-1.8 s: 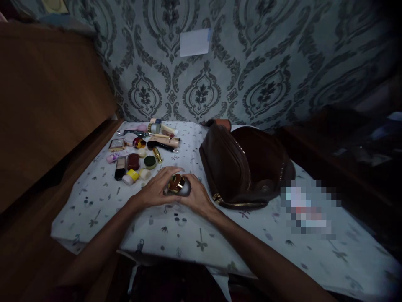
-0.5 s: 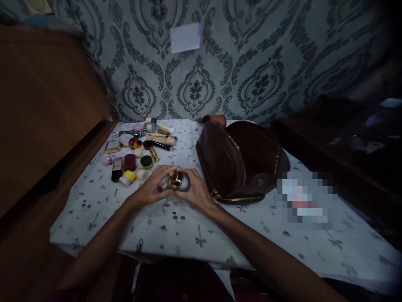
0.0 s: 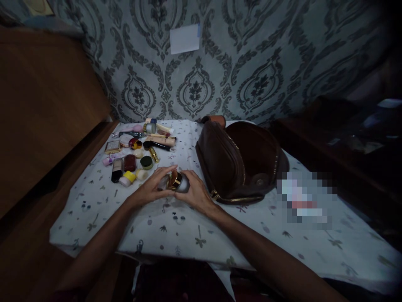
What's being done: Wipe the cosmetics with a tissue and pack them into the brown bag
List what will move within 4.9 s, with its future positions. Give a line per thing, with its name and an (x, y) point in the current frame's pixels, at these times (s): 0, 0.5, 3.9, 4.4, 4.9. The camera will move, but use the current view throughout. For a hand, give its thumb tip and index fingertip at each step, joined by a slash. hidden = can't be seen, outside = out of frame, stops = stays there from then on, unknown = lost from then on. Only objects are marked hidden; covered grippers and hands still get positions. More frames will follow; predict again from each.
white tissue: (163, 182) (162, 183) (169, 196) stops
left hand: (175, 192)/(178, 167) (174, 190)/(178, 175) (178, 185)/(174, 178) (177, 183)/(173, 178) (181, 185)/(176, 179)

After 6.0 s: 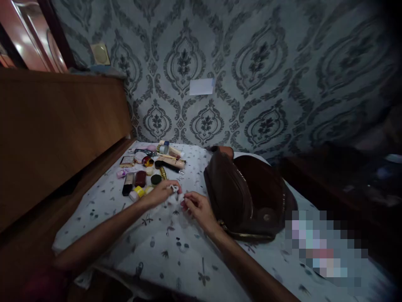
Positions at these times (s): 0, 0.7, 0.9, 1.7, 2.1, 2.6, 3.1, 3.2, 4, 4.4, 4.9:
frosted glass jar with gold lid: (163, 149) (166, 147) (166, 146) (173, 173) (180, 195) (180, 196) stops
white tissue: (176, 193) (181, 205) (180, 203) (173, 197) (169, 194) (172, 198) (171, 197) (170, 197) (167, 202) (164, 204) (164, 205)
left hand: (177, 189)/(179, 192) (167, 150)/(161, 147) (168, 149)/(161, 145) (196, 196)/(191, 198) (185, 179)/(189, 184) (179, 197)/(183, 186) (179, 195)/(179, 189) (179, 197)/(180, 188) (177, 196)/(176, 194) (176, 200)/(176, 195) (176, 203)/(179, 193)

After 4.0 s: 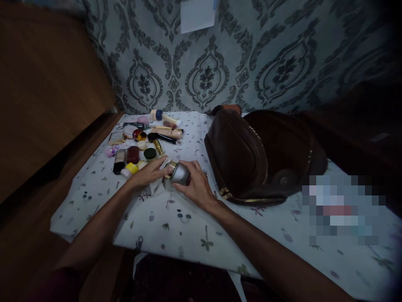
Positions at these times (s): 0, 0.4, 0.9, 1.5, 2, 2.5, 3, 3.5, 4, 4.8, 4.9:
white tissue: (163, 176) (160, 178) (160, 179) (159, 180) (162, 175) (163, 173) (163, 172) (164, 168) (166, 165) (171, 169) (171, 171)
left hand: (174, 168)/(173, 166) (173, 173)/(173, 167) (173, 176)/(176, 164) (173, 168)/(175, 160) (174, 170)/(179, 163) (173, 171)/(177, 155) (170, 158)/(174, 153) (177, 172)/(190, 158) (176, 162)/(182, 160) (180, 168)/(180, 153) (174, 161)/(181, 155)
right hand: (174, 182)/(177, 162) (174, 182)/(176, 162) (174, 181)/(177, 162) (174, 181)/(178, 162) (173, 179)/(177, 168) (181, 166)/(178, 163) (182, 164)/(178, 167) (185, 162)/(183, 164) (169, 185)/(174, 166) (174, 176)/(180, 157) (175, 174)/(180, 158)

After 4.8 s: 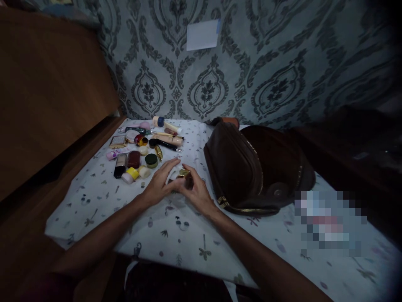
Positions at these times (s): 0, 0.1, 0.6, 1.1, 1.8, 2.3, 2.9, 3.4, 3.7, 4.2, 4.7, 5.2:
frosted glass jar with gold lid: (184, 179) (182, 179) (182, 175) (181, 176) (187, 177) (180, 178) (181, 176) (188, 177) (195, 181) (191, 171) (185, 177) (179, 176)
white tissue: (173, 176) (172, 179) (173, 177) (175, 172) (178, 177) (170, 171) (171, 172) (179, 182) (187, 180) (188, 176) (175, 175) (167, 182)
left hand: (182, 175)/(182, 161) (176, 168)/(183, 163) (175, 167)/(179, 161) (177, 168)/(182, 162) (183, 185)/(188, 163) (178, 171)/(182, 167) (181, 180)/(182, 163) (182, 188)/(189, 169) (181, 189)/(194, 182) (176, 185)/(193, 180) (180, 175)/(181, 160) (171, 158)/(174, 179)
right hand: (175, 183)/(181, 165) (176, 181)/(181, 166) (178, 181)/(183, 167) (179, 179)/(181, 163) (186, 174)/(185, 167) (181, 176)/(181, 167) (185, 172)/(183, 167) (189, 169)/(184, 169) (195, 166)/(190, 171) (198, 164)/(190, 173) (191, 172)/(186, 170) (181, 185)/(180, 171)

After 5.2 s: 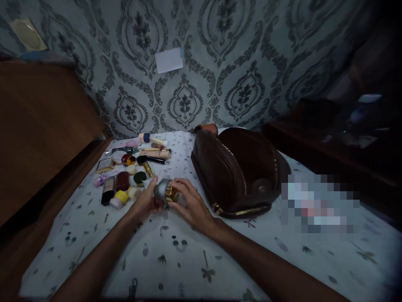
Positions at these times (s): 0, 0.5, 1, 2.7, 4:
frosted glass jar with gold lid: (167, 191) (172, 187) (259, 129) hidden hidden
white tissue: (156, 200) (146, 182) hidden (164, 193) (165, 195)
left hand: (157, 174)/(163, 195) (160, 183)/(152, 191) unknown
right hand: (170, 201)/(166, 185) (174, 200)/(166, 186) (259, 141)/(264, 112) (221, 165)/(224, 161) (230, 180)/(224, 168)

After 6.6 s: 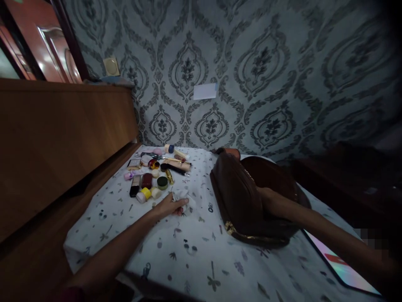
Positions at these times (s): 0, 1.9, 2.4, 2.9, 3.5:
white tissue: (183, 204) hidden hidden hidden (187, 214)
round pale compact with rose-gold rim: (146, 160) (147, 158) hidden hidden (190, 198)
left hand: (191, 200)/(182, 208) (152, 159)/(151, 160) unknown
right hand: (253, 192)/(240, 192) (180, 207)/(175, 205) (178, 208)/(175, 206) (180, 205)/(176, 204) (190, 201)/(185, 189)

